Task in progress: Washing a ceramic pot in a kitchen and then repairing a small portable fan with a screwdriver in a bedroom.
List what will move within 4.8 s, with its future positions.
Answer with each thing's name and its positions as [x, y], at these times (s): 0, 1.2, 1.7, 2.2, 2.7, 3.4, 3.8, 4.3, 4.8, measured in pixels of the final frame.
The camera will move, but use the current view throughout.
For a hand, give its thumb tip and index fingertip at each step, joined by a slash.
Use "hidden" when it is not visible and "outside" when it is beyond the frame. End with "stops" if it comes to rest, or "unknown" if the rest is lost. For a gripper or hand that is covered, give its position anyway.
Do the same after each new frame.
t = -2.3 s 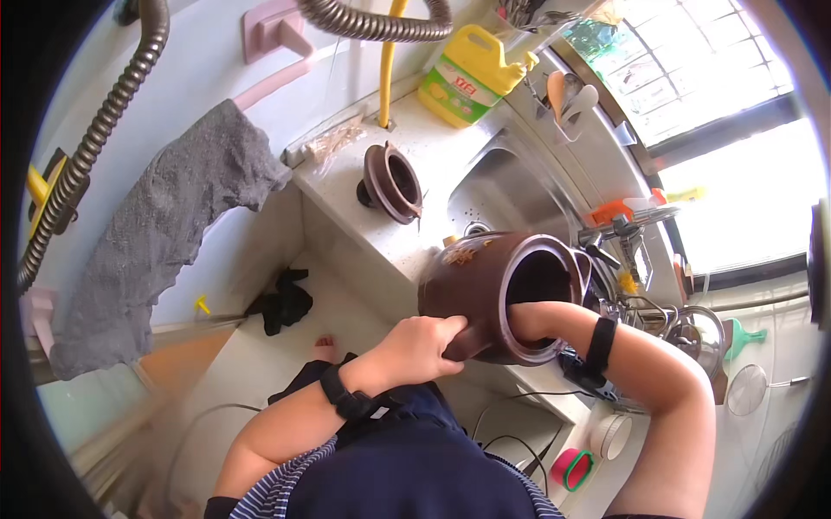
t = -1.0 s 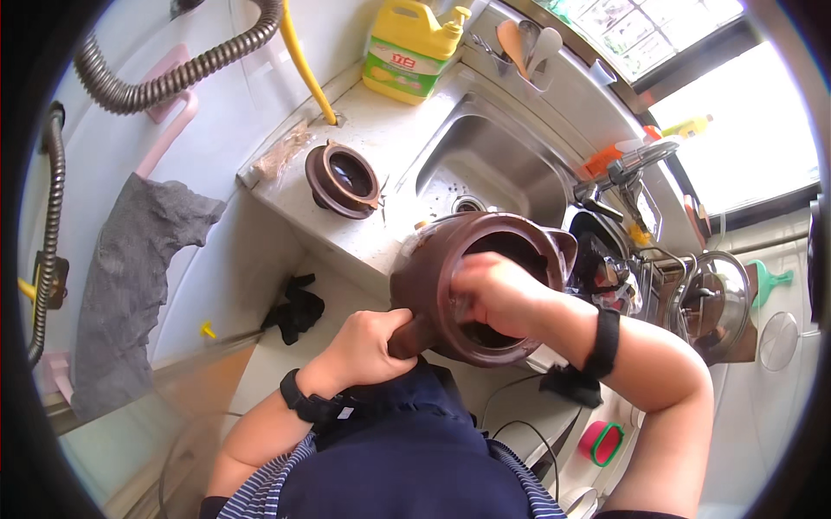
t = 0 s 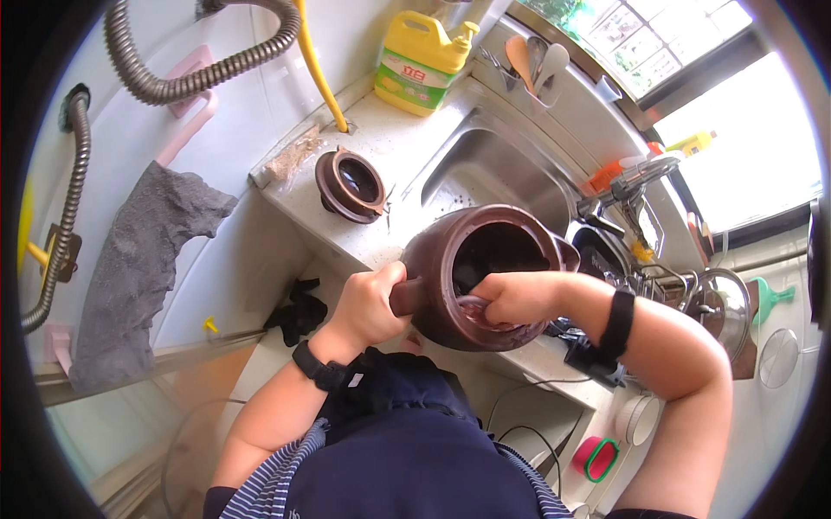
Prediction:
red patterned sponge: [475, 310] [502, 250] hidden hidden hidden hidden hidden hidden hidden
left hand: [414, 302]/[403, 283] [421, 327]/[405, 308] [425, 286]/[421, 265] [424, 265]/[426, 253] [422, 280]/[418, 257] [416, 287]/[411, 264] [417, 283]/[409, 264] [421, 285]/[411, 270] [414, 284]/[406, 269]
right hand: [491, 320]/[479, 323] [504, 247]/[504, 230] [545, 283]/[543, 285] [553, 278]/[552, 275] [469, 269]/[456, 264] [531, 268]/[533, 264] [489, 304]/[485, 304] [473, 297]/[465, 295] [513, 302]/[512, 298]

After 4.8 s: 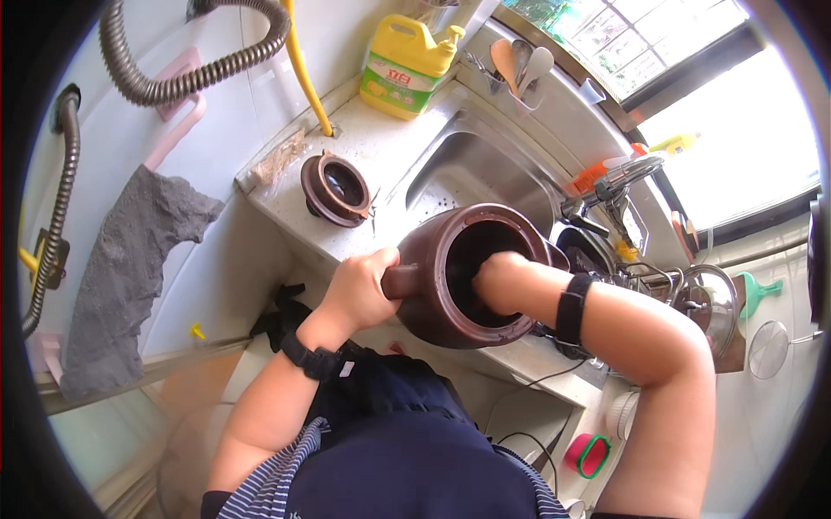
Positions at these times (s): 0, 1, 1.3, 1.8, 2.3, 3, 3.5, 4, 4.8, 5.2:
brown ceramic pot: [473, 275] [460, 278] [465, 277] [468, 275] [466, 276] [457, 287] [461, 284] [464, 280] [455, 282] [447, 283]
red patterned sponge: hidden hidden hidden [507, 266] [555, 242] [573, 233] [526, 204] [526, 204] [536, 185] [520, 216]
left hand: [398, 288]/[389, 272] [406, 292]/[399, 276] [404, 293]/[399, 273] [397, 299]/[393, 278] [395, 312]/[383, 294] [385, 318]/[365, 299] [391, 318]/[374, 301] [394, 315]/[382, 296] [387, 315]/[375, 298] [384, 315]/[365, 298]
right hand: [497, 302]/[495, 299] [445, 284]/[434, 285] [453, 318]/[440, 319] [521, 263]/[517, 250] [589, 234]/[575, 227] [580, 224]/[581, 225] [540, 200]/[536, 197] [538, 200]/[538, 194] [552, 181]/[546, 178] [533, 214]/[527, 201]

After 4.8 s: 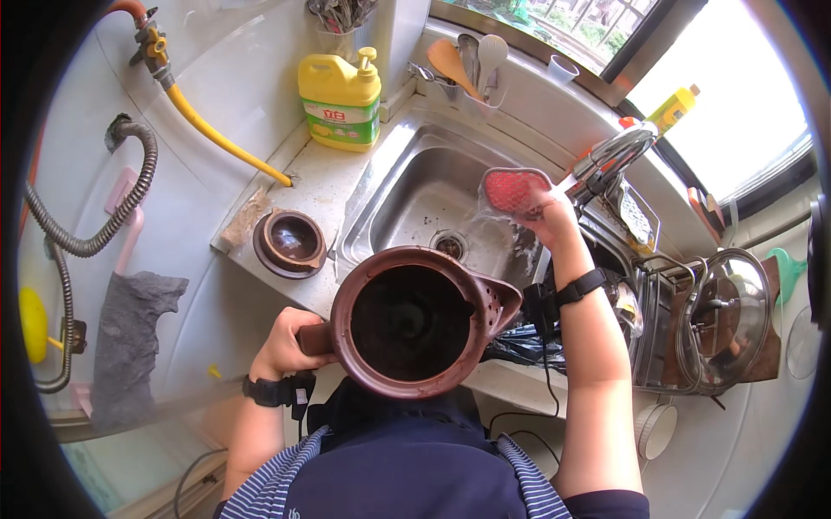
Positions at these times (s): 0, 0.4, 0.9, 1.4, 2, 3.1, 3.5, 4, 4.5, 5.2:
brown ceramic pot: [409, 322] [404, 322] [403, 320] [405, 320] [404, 322] [416, 319] [417, 319] [419, 321] [413, 312] [473, 250]
red patterned sponge: [514, 193] [508, 229] [519, 219] [527, 215] [521, 212] [513, 209] [533, 220] [559, 274] [584, 340] [560, 393]
left hand: [338, 360]/[327, 343] [336, 359]/[320, 344] [335, 357]/[322, 342] [337, 356]/[325, 341] [337, 358]/[319, 345] [344, 358]/[323, 344] [346, 358]/[324, 342] [345, 360]/[325, 344] [341, 354]/[326, 336] [460, 208]/[447, 217]
right hand: [531, 185]/[526, 182] [521, 224]/[514, 211] [516, 217]/[518, 205] [507, 210]/[524, 206] [518, 199]/[522, 201] [517, 205]/[526, 193] [532, 209]/[536, 195] [519, 225]/[517, 235] [594, 334]/[594, 322] [566, 388]/[587, 389]

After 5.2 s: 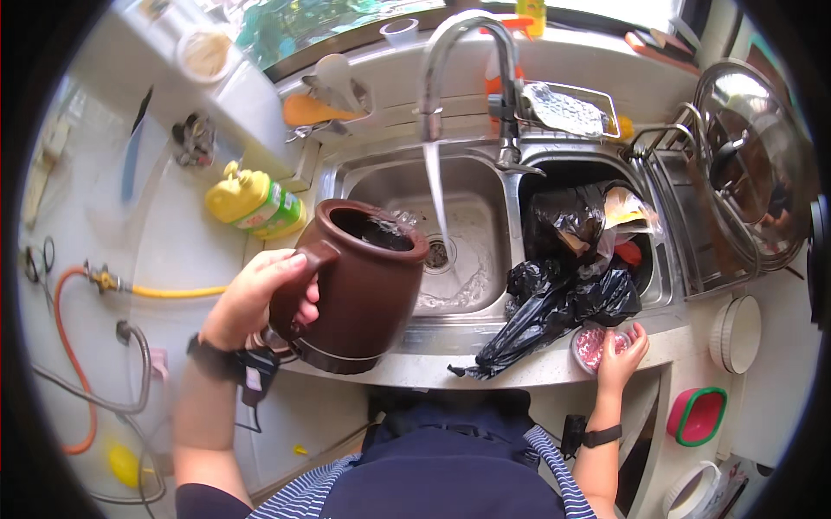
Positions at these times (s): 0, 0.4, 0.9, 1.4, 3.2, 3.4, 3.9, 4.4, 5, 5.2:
brown ceramic pot: [356, 287] [371, 249] [342, 236] [402, 241] [418, 210] [425, 205] [405, 250] [362, 252] [379, 288] [406, 281]
left hand: [312, 265]/[316, 275] [381, 226]/[364, 235] [375, 230]/[348, 237] [349, 242]/[340, 232] [368, 254]/[365, 246] [378, 256]/[374, 249] [339, 314]/[332, 304] [290, 303]/[292, 285] [405, 210]/[388, 207] [487, 226]/[470, 207]
right hand: [610, 335]/[635, 324] [602, 338]/[622, 330] [604, 336]/[624, 329] [604, 336]/[623, 330] [577, 227]/[569, 223] [542, 177]/[534, 179] [485, 206]/[490, 197] [436, 193]/[424, 189] [448, 286]/[410, 267] [444, 289]/[415, 269]

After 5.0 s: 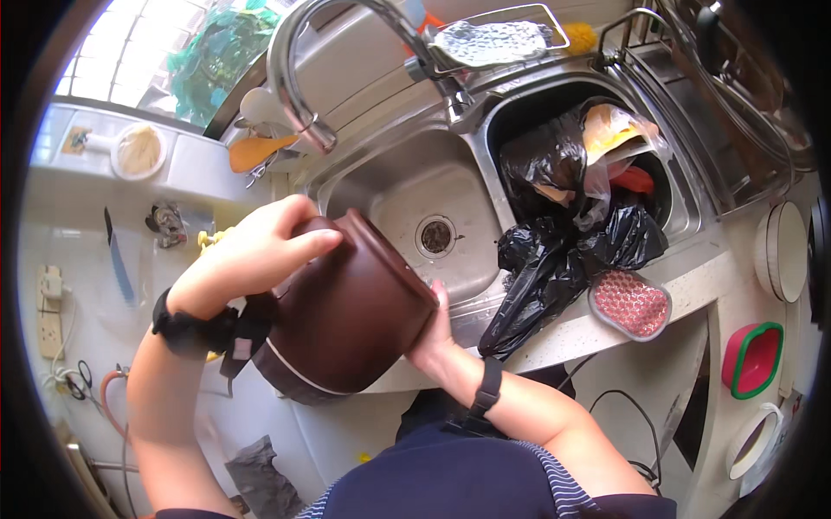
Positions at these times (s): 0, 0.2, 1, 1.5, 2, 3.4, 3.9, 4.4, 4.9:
brown ceramic pot: [348, 311] [379, 294] [386, 291] [336, 382] [352, 375] outside hidden hidden hidden
left hand: [323, 239]/[313, 238] [424, 218]/[402, 201] [391, 250]/[372, 212] [349, 458]/[302, 416] [341, 402]/[313, 356] outside outside/[695, 518] [708, 518]/[732, 493] [415, 430]/[409, 411]
right hand: [434, 278]/[391, 271] [434, 282]/[400, 268] [450, 273]/[411, 256] [441, 302]/[393, 295] [430, 314]/[389, 304] outside unknown

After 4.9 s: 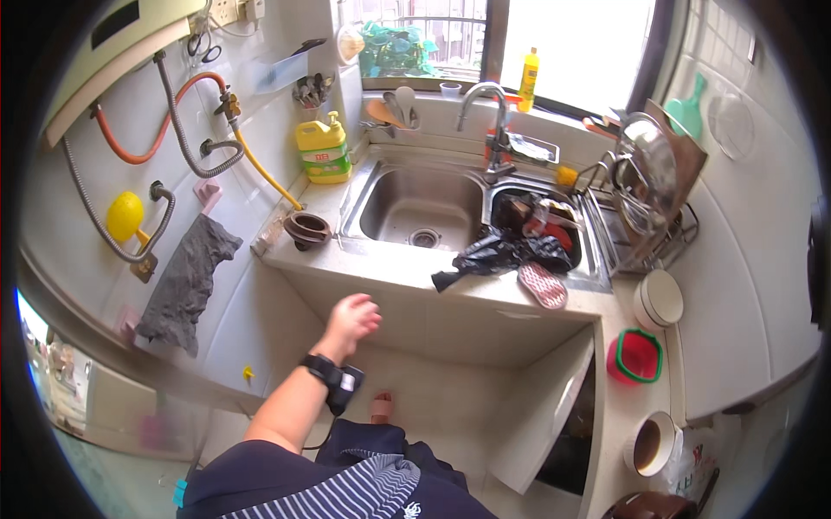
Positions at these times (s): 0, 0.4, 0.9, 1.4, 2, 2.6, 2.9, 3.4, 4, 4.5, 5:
red patterned sponge: [543, 285] [543, 285] [543, 285] [543, 285] [543, 285] [543, 285] [543, 285] [549, 291] [601, 281] stops
metal sink strainer basket: [425, 239] [425, 239] [425, 239] [425, 239] [422, 239] [440, 168] [524, 179] [594, 232] [592, 230] [548, 225] [566, 230]
black plastic bag: [500, 256] [500, 256] [500, 256] [500, 256] [500, 256] [500, 256] [500, 256] [500, 256] [500, 256] [510, 236] [531, 208]
left hand: [371, 304]/[368, 298] [290, 234]/[283, 241] [288, 252]/[278, 253] [311, 348]/[306, 348] [325, 365]/[322, 363] [355, 281]/[361, 280] [466, 272]/[463, 267] [550, 312]/[554, 302] [487, 273]/[498, 261] [503, 200]/[500, 208] [527, 166]/[520, 169]
right hand: outside [539, 340]/[543, 328] [423, 203]/[422, 204] [433, 269]/[435, 265] [434, 259]/[434, 259] [447, 199]/[447, 196] [543, 222]/[545, 216] [598, 273]/[600, 267] [589, 271]/[591, 263] [552, 272]/[552, 261] [575, 240]/[574, 244]

